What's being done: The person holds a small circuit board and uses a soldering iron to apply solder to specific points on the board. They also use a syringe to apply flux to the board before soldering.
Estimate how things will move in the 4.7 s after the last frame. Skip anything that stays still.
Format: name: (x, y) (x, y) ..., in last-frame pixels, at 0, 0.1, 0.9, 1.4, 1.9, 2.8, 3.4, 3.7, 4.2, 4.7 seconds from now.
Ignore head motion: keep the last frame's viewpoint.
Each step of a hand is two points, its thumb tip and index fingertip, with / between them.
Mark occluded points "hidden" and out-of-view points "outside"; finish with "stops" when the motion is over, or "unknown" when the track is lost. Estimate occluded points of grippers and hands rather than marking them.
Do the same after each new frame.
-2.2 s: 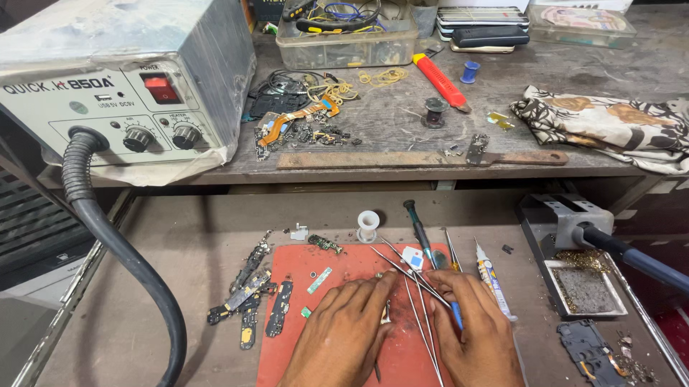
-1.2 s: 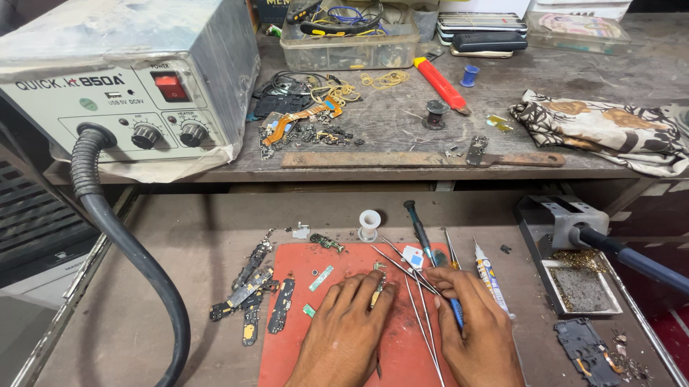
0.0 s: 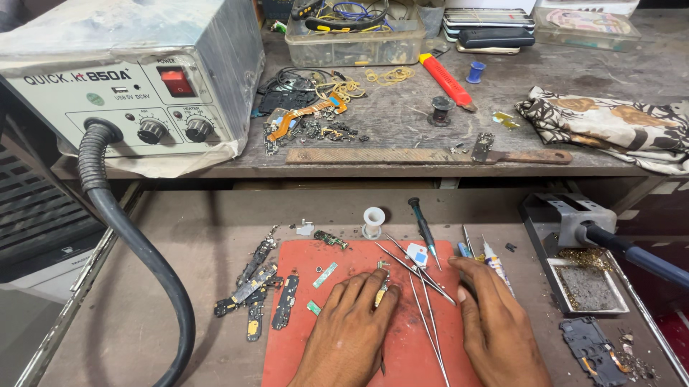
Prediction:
green circuit board: (331, 240) (331, 240) (335, 241) (337, 242) (356, 251) (358, 283) (390, 303) (399, 298) (386, 291) (394, 288)
pale green and yellow circuit board: (381, 291) (382, 292) (397, 297) stops
long blue plastic brush: (466, 254) (468, 253) (503, 311) stops
left hand: (370, 325)/(389, 287) (370, 324)/(389, 286) (340, 271)/(333, 240) (346, 256)/(329, 223) (364, 274)/(360, 223) (373, 299)/(362, 257) (389, 319)/(393, 294) (392, 313)/(399, 289) (382, 304)/(383, 286) (396, 299)/(395, 282)
right hand: (461, 290)/(456, 262) (464, 289)/(458, 261) (420, 317)/(432, 284) (418, 320)/(431, 283) (417, 320)/(430, 283) (422, 321)/(436, 284) stops

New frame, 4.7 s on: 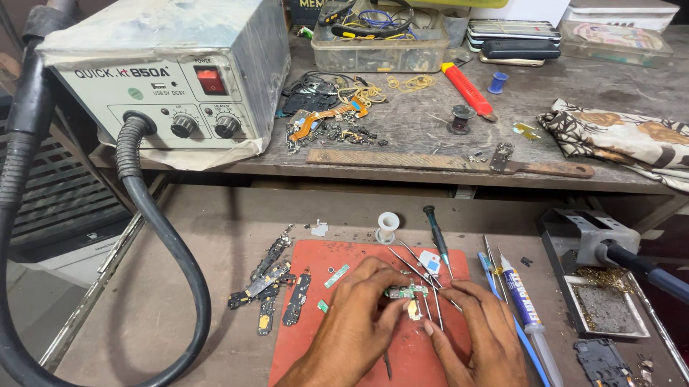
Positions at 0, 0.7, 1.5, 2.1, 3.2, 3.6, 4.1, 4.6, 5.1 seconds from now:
green circuit board: (406, 291) (382, 290) stops
small metal connector: hidden hidden hidden hidden hidden hidden hidden (334, 130) (381, 178)
left hand: (408, 301)/(408, 284) (371, 300)/(373, 256) (376, 302)/(374, 271) (372, 290)/(372, 260) (348, 140)/(339, 129) (348, 137)/(341, 133) (318, 130)/(332, 111) (327, 133)/(332, 112) (370, 181)/(373, 151)

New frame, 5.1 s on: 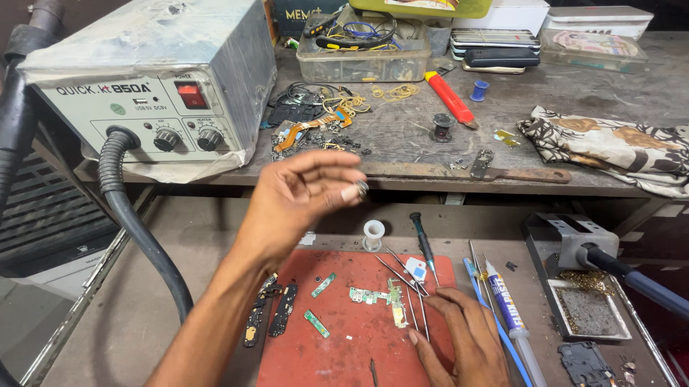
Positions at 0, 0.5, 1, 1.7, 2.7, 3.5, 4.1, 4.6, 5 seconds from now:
green circuit board: (368, 296) (368, 296) hidden hidden hidden (367, 298) (370, 295) (375, 290) (383, 288)
small metal connector: (362, 189) (393, 256) (391, 269) (398, 291) (410, 301) (420, 303) stops
left hand: (350, 192)/(354, 163) (376, 258)/(388, 243) (376, 270)/(392, 262) (383, 283)/(393, 292) (381, 276)/(389, 280) (352, 304)/(367, 278) (354, 302)/(373, 281) (368, 286)/(393, 270) (372, 288)/(401, 275)
right hand: (414, 334)/(429, 301) (414, 336)/(430, 301) (416, 330)/(432, 299) (403, 307)/(404, 283) (419, 319)/(417, 299) (426, 316)/(425, 304) (426, 317)/(425, 305) stops

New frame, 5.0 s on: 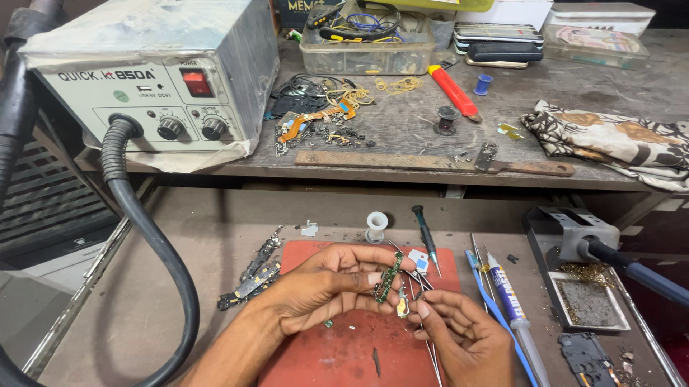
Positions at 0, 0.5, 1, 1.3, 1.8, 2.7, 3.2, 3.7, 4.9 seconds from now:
green circuit board: (388, 278) (386, 280) (388, 280) (389, 285) (397, 297) (415, 295) (418, 300) stops
left hand: (379, 278)/(406, 265) (376, 278)/(411, 268) (380, 280)/(416, 267) (381, 284)/(417, 261) (389, 291)/(415, 271) (399, 303)/(421, 283) (399, 321)/(425, 287) (403, 328)/(427, 289) (416, 316)/(426, 295)
right hand: (424, 310)/(425, 296) (427, 312)/(427, 296) (431, 313)/(431, 296) (430, 312)/(431, 296) (429, 314)/(433, 294) (435, 314)/(436, 297) (441, 316)/(438, 300) (444, 317)/(440, 302) (438, 318)/(439, 297)

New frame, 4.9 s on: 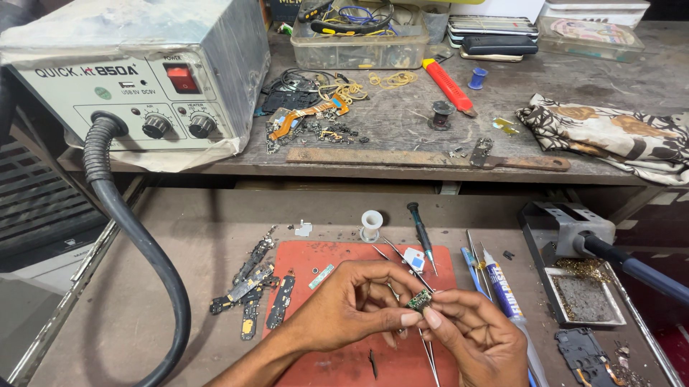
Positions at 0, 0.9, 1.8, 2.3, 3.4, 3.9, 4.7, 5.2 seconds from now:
green circuit board: (419, 301) (395, 316) (407, 299) (392, 301) (393, 298) (394, 299) (387, 264) (395, 270)
left hand: (412, 317)/(422, 295) (403, 303)/(406, 294) (403, 305)/(409, 295) (400, 312)/(409, 292) (403, 312)/(410, 287) (402, 314)/(412, 287) (385, 274)/(397, 255) (389, 280)/(403, 257)
right hand: (435, 317)/(436, 296) (423, 315)/(421, 296) (422, 317)/(422, 299) (419, 314)/(421, 294) (421, 315)/(425, 292) (421, 315)/(426, 288) (378, 320)/(380, 299) (400, 313)/(401, 295)

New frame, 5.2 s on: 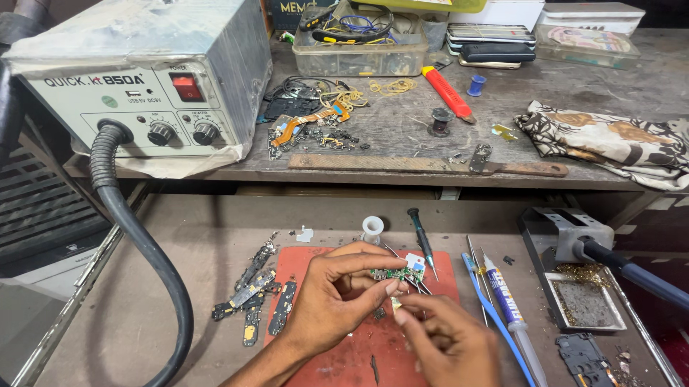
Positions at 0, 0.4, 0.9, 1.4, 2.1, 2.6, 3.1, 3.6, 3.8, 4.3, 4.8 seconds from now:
green circuit board: (396, 275) (405, 278) (410, 282) (412, 285) (412, 284) (409, 280) (405, 272) (397, 262) (391, 255) (390, 258) (394, 263)
blue-handled soldering iron: (634, 273) (634, 273) (649, 277) (651, 276) outside (614, 282) (584, 293) (554, 301) (535, 302) (518, 313) (513, 318)
left hand: (391, 285)/(404, 263) (399, 293)/(406, 268) (403, 297)/(411, 269) (405, 299)/(412, 273) (407, 297)/(415, 275) (403, 292)/(413, 268) (400, 284)/(405, 264) (387, 275)/(392, 241) (380, 266)/(384, 236) (383, 272)/(386, 243) (388, 278)/(391, 252)
right hand: (401, 319)/(403, 300) (585, 293)/(601, 296) (650, 293)/(676, 288) (644, 266)/(641, 256) outside/(682, 288) (616, 272)/(578, 260) (569, 274)/(541, 270) (543, 292)/(526, 279) (521, 296)/(518, 283) (496, 304)/(509, 296) (486, 307)/(506, 300)

